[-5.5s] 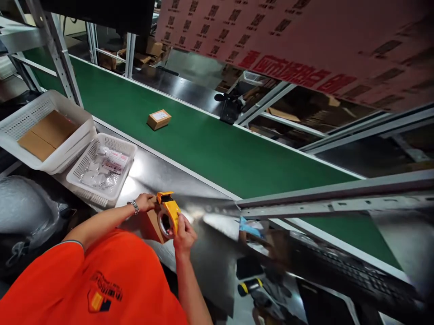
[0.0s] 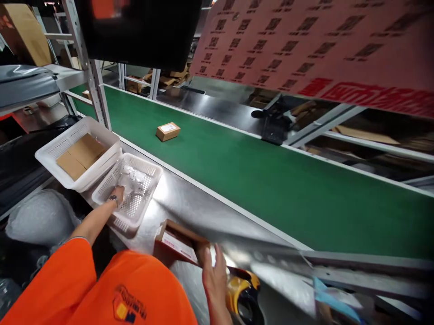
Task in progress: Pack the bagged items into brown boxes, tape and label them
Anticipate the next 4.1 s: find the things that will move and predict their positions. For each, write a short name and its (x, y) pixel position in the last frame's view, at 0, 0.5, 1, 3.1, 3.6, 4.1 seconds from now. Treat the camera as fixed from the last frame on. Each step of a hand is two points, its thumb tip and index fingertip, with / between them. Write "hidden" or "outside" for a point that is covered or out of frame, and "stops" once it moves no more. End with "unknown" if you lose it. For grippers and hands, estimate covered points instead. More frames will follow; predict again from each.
small brown cardboard box: (183, 246) (174, 241) stops
bunch of small clear bagged items: (129, 185) (150, 197) (177, 242) (169, 236) hidden hidden
bunch of small clear bagged items: hidden hidden hidden (141, 190) (183, 246) (178, 242)
left hand: (126, 194)/(124, 191) (149, 205)/(151, 198) (172, 244)/(183, 242) (145, 197)/(145, 191) (176, 245)/(180, 243) (162, 243)/(182, 241)
right hand: (207, 250)/(211, 242) (200, 246)/(195, 231) (195, 242)/(193, 230) (196, 241)/(196, 231) (205, 246)/(194, 233) (183, 244)/(179, 238)

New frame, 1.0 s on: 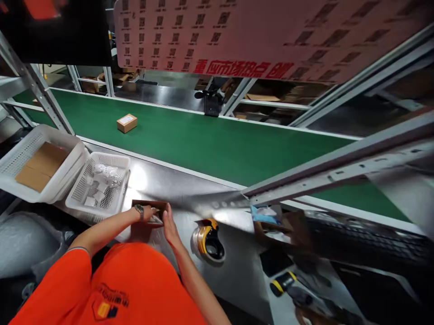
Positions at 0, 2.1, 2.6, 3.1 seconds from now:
bunch of small clear bagged items: hidden (113, 183) (160, 218) (154, 216)
left hand: (151, 221)/(159, 215) (118, 187)/(117, 182) (154, 219)/(157, 217) (143, 223)/(158, 215)
right hand: (165, 210)/(165, 203) (166, 210)/(169, 203) (173, 211)/(166, 205) (158, 216)/(154, 213)

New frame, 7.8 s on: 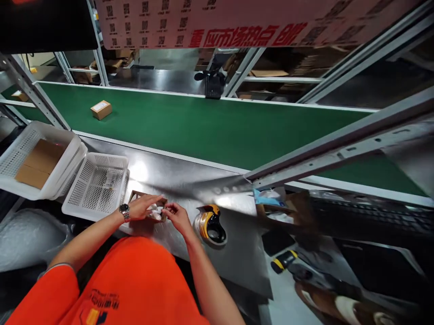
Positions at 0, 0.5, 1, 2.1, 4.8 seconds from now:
yellow tape dispenser: (212, 226) (212, 226) (212, 226) (212, 226) (168, 222)
small brown cardboard box: (146, 210) (154, 210) (155, 210) (154, 210) (156, 217)
left hand: (148, 210)/(161, 196) (140, 212)/(142, 199) (149, 217)/(146, 206) (147, 198)/(142, 192) (150, 198)/(146, 200)
right hand: (160, 209)/(165, 208) (157, 216)/(147, 207) (153, 212)/(151, 209) (164, 210)/(166, 202) (168, 228)/(168, 219)

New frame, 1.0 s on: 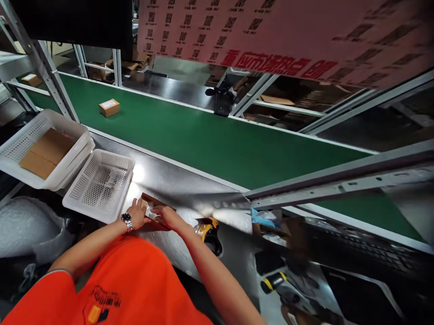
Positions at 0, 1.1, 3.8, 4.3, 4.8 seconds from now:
yellow tape dispenser: (210, 237) (210, 237) (170, 228) (172, 229) (194, 262)
small brown cardboard box: (155, 214) (154, 214) (155, 222) (158, 225) (164, 228)
left hand: (149, 221)/(147, 209) (149, 201)/(143, 194) (152, 202)/(147, 203) (159, 220)/(165, 212) (163, 214)/(163, 211)
right hand: (154, 216)/(152, 213) (165, 215)/(167, 207) (169, 234)/(169, 225) (167, 234)/(167, 225) (196, 270)/(191, 257)

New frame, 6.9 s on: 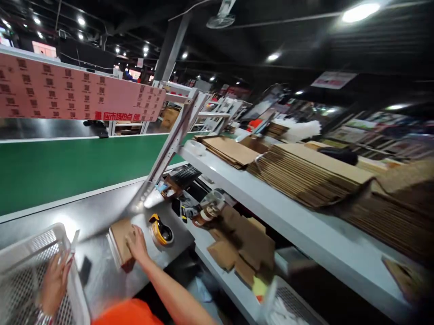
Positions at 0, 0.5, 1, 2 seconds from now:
white shipping label: (73, 246) (137, 255) (158, 274) (195, 277)
left hand: (68, 267)/(75, 257) (123, 258)/(119, 242) (140, 248)/(132, 263) (190, 281)/(184, 281)
right hand: (123, 236)/(127, 229) (137, 249)/(136, 249) (160, 273)/(162, 280) (209, 291)/(195, 288)

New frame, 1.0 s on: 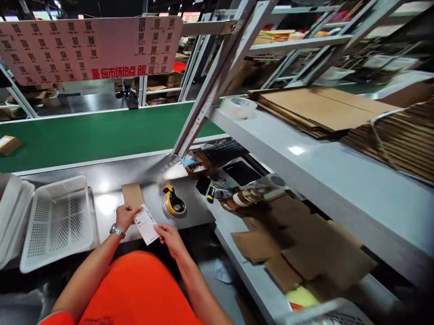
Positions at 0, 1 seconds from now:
white shipping label: (146, 224) (192, 242)
left hand: (141, 205)/(132, 213) (185, 242)/(180, 242)
right hand: (153, 226)/(156, 233) (199, 254)/(188, 249)

